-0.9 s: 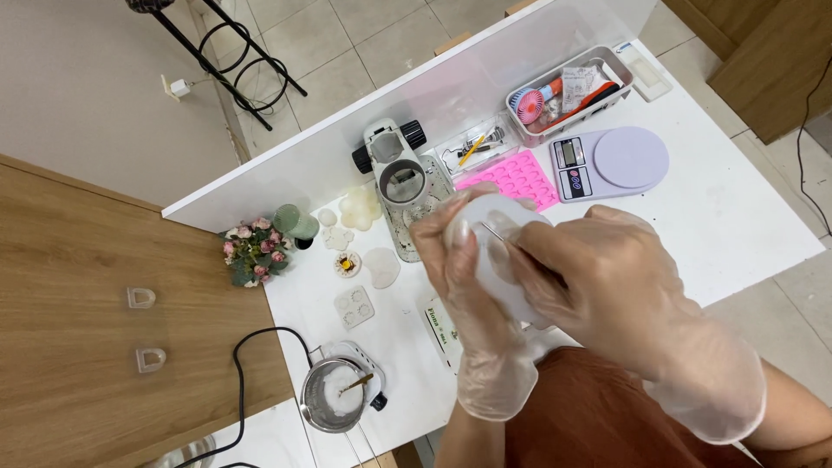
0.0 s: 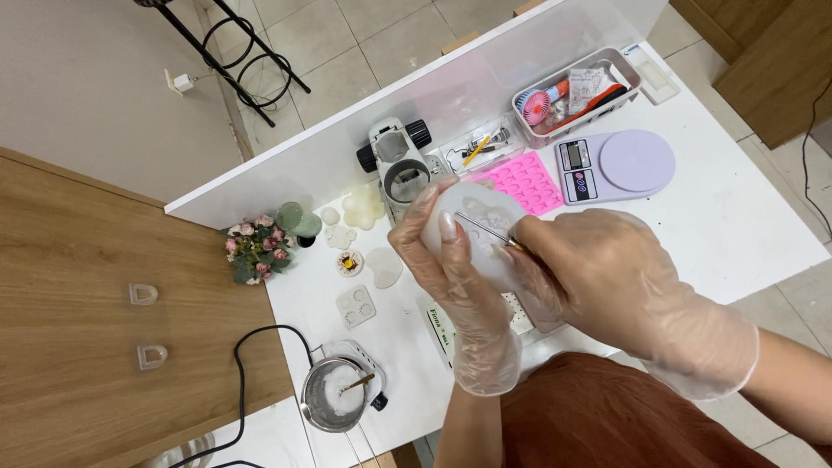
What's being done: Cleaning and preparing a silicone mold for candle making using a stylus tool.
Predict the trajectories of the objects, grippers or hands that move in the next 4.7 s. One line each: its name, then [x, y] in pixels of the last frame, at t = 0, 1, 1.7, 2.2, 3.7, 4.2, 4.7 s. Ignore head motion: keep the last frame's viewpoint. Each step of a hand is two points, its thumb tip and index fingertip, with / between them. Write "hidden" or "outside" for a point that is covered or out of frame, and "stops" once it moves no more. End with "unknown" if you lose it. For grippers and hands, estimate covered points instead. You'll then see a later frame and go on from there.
translucent white silicone mold: [484, 234] [508, 261] [518, 261] [495, 233] [487, 252] [493, 238] [499, 242]
wooden-handled metal stylus: [515, 243] [542, 272] [575, 277] [509, 243] [510, 248] [516, 252] [501, 238]
left hand: [448, 225]/[432, 203] [485, 262]/[462, 230] [527, 252]/[486, 226] [446, 209]/[439, 195] [475, 221]/[454, 200] [447, 206]/[456, 193] [462, 217]/[475, 211]
right hand: [514, 262]/[516, 232] [527, 261]/[543, 265] [538, 255]/[547, 253] [521, 264]/[544, 257] [516, 271]/[529, 249] [527, 274]/[543, 274] [502, 251]/[525, 264]

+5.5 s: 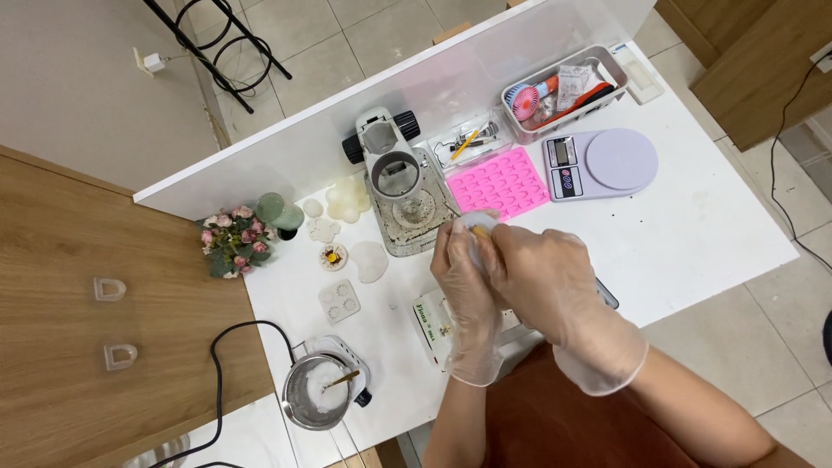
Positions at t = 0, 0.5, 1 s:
translucent white silicone mold: [477, 239] [465, 240] [462, 249]
wooden-handled metal stylus: [482, 235] [466, 241] [468, 243]
left hand: [449, 226]/[478, 219] [448, 229]/[462, 225] [434, 230]/[450, 228]
right hand: [478, 242]/[502, 262] [468, 243]/[488, 261] [475, 246]/[484, 260]

